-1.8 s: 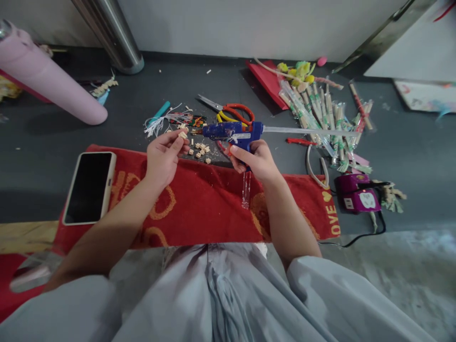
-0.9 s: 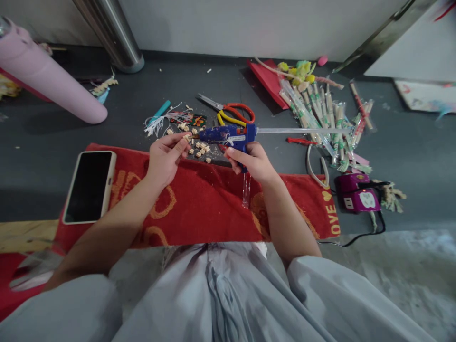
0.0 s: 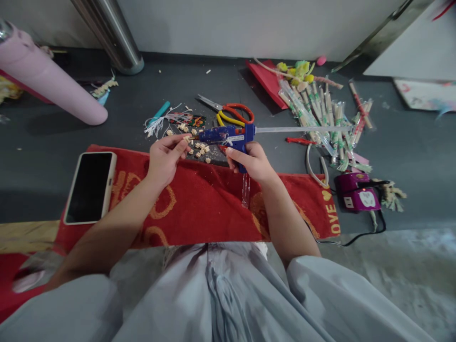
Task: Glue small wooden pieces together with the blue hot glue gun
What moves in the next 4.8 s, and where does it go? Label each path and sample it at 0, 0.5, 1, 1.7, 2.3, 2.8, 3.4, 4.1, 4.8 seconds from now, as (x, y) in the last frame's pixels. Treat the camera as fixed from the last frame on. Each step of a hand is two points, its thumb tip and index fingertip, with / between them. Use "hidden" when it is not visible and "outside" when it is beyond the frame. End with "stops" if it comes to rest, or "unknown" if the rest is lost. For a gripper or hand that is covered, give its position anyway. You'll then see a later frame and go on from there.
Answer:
blue hot glue gun: (232, 136) (232, 135) (233, 135) (259, 118) (256, 138) (262, 142) stops
small wooden piece: (187, 138) (188, 138) (188, 138) (187, 137) (192, 140) (196, 144) (202, 150) stops
left hand: (191, 140)/(188, 135) (190, 138)/(188, 135) (191, 139)/(189, 136) (188, 136)/(188, 135) (193, 140)/(194, 138) (197, 145)/(198, 141) (203, 152)/(203, 147) (202, 155)/(204, 148) (204, 156)/(204, 152)
right hand: (222, 148)/(233, 164) (222, 148)/(232, 164) (223, 147)/(233, 165) (250, 135)/(253, 123) (252, 145)/(244, 134) (211, 162)/(208, 159) (205, 157)/(206, 153) (208, 155)/(206, 154) (208, 156)/(204, 156)

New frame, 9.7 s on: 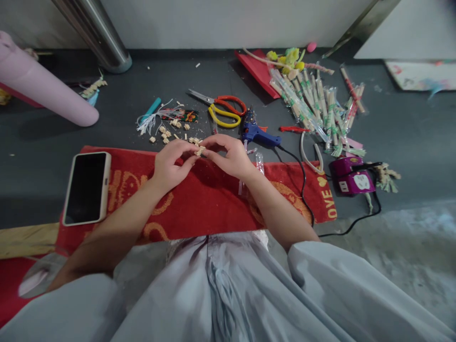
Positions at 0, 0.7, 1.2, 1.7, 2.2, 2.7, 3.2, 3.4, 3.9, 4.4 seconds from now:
left hand: (197, 154)/(198, 151) (197, 154)/(196, 148) (197, 154)/(196, 149) (193, 150)/(195, 140) (199, 154)/(197, 150) (196, 154)/(196, 150) (196, 148)/(195, 144) (196, 147)/(196, 146) (197, 146)/(194, 146) (200, 145)/(195, 145)

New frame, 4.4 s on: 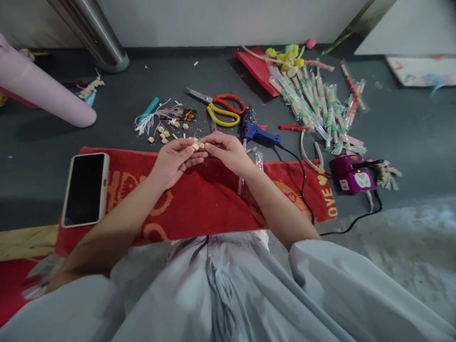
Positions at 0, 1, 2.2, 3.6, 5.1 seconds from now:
blue hot glue gun: (253, 130) (252, 129) (246, 110) (226, 123) (270, 110)
small wooden piece: (195, 146) (191, 140) (183, 135) stops
small wooden piece: (202, 145) (198, 142) (190, 136) hidden (189, 135)
left hand: (199, 145)/(193, 145) (194, 140)/(191, 142) (183, 130)/(185, 136) (181, 133)/(180, 132) (182, 132)/(182, 134)
right hand: (201, 145)/(196, 146) (257, 136)/(261, 126) (234, 132)/(237, 136) (219, 143)/(227, 158) (264, 126)/(268, 119)

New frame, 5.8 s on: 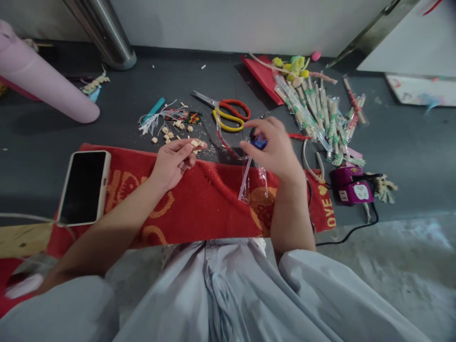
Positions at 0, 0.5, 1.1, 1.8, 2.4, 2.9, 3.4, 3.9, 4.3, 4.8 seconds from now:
small wooden piece: (195, 143) (204, 155) (202, 152) (206, 158) stops
small wooden piece: (202, 144) (211, 157) (211, 154) (211, 157) stops
left hand: (198, 145)/(196, 143) (204, 159)/(202, 154) (207, 151)/(202, 152) (207, 162)/(207, 158) (206, 161)/(206, 158) (206, 161)/(206, 158) (205, 160)/(205, 154) stops
right hand: (241, 144)/(241, 129) (209, 160)/(204, 155) (211, 157)/(208, 154) (213, 157)/(211, 158) (214, 158)/(213, 161) (213, 158)/(211, 161) (211, 159)/(208, 154) stops

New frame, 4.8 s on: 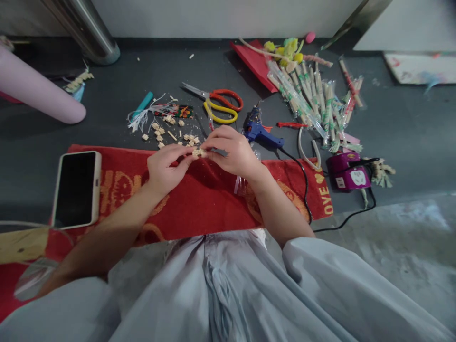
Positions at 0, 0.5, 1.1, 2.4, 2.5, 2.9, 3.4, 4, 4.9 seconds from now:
right hand: (203, 152)/(199, 152) (203, 151)/(199, 153) (202, 155)/(199, 148) (198, 160)/(198, 152) (197, 161)/(198, 152) (197, 161)/(199, 151) (197, 158)/(201, 150) (201, 153)/(199, 152) (202, 149)/(201, 152)

